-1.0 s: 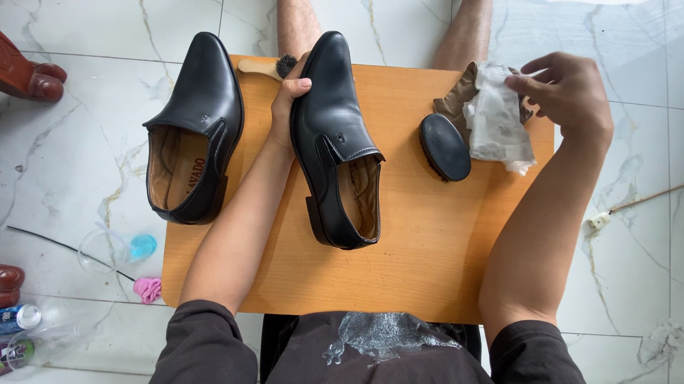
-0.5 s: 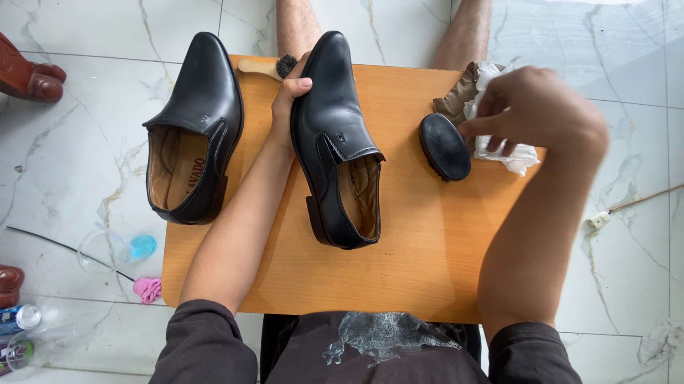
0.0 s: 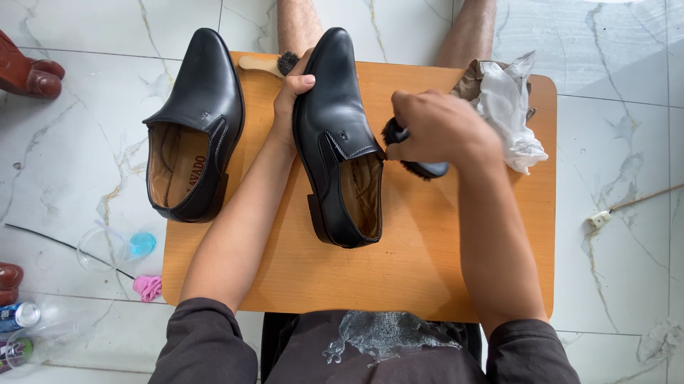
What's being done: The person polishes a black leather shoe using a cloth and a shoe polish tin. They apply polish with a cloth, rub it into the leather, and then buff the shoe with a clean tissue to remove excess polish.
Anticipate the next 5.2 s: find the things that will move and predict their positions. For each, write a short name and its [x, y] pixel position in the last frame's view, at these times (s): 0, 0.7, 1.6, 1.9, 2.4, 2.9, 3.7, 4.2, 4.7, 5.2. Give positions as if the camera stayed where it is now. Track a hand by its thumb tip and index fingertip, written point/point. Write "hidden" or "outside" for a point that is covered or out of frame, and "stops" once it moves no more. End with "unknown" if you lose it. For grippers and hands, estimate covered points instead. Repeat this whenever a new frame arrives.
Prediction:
black oval shoe brush: [415, 149] [499, 127] [522, 100] [502, 111] [560, 95] [494, 113] [516, 102] [502, 108] [482, 122] [516, 106]
right hand: [399, 154]/[410, 124] [478, 119]/[511, 109] [512, 87]/[541, 68] [493, 94]/[512, 90] [574, 49]/[590, 56] [487, 91]/[507, 89] [501, 80]/[529, 72] [494, 82]/[517, 79] [482, 89]/[498, 87] [512, 66]/[533, 79]

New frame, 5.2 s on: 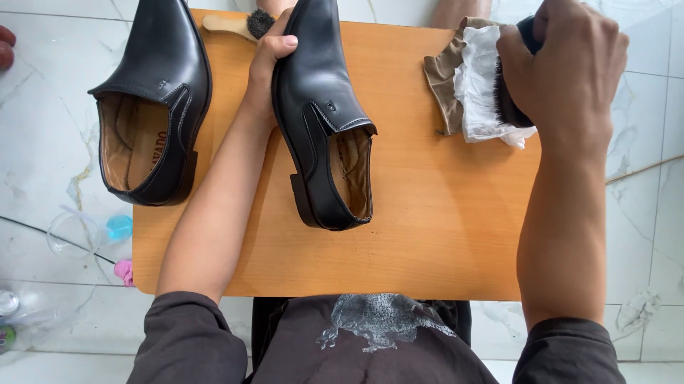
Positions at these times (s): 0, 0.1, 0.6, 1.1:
black oval shoe brush: [517, 77] [499, 83] [496, 92] hidden
right hand: [516, 30]/[539, 44] [499, 42]/[520, 43] [487, 54]/[506, 61] [465, 64]/[478, 66]

